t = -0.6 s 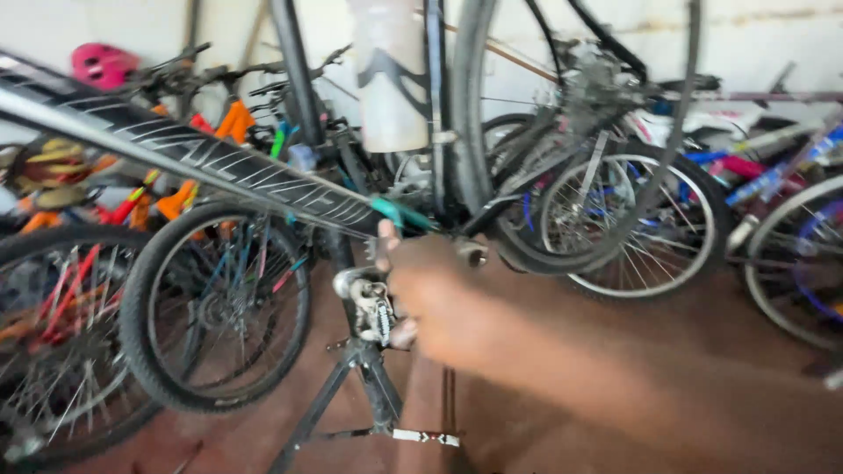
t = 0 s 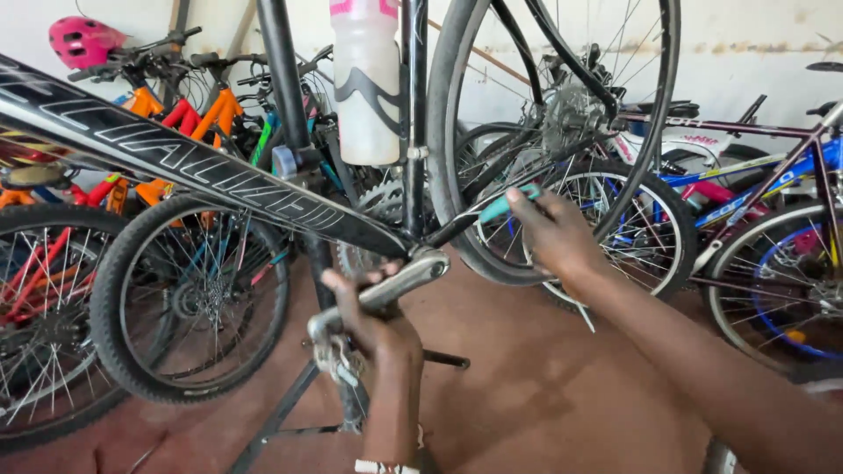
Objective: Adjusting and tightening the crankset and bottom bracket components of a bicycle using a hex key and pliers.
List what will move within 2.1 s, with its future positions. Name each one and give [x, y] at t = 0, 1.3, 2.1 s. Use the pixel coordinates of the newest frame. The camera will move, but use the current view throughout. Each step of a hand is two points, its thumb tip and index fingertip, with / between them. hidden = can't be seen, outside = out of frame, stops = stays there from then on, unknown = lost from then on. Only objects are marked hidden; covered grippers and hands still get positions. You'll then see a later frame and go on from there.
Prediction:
teal-handled hex key: [503, 205] [472, 246] [470, 256]
silver crank arm with pedal: [382, 291] [443, 310] [430, 309]
left hand: [324, 274]/[378, 287] [399, 246]/[451, 284] [404, 248]/[450, 293]
right hand: [509, 191]/[515, 216] [482, 240]/[466, 255] [481, 242]/[457, 267]

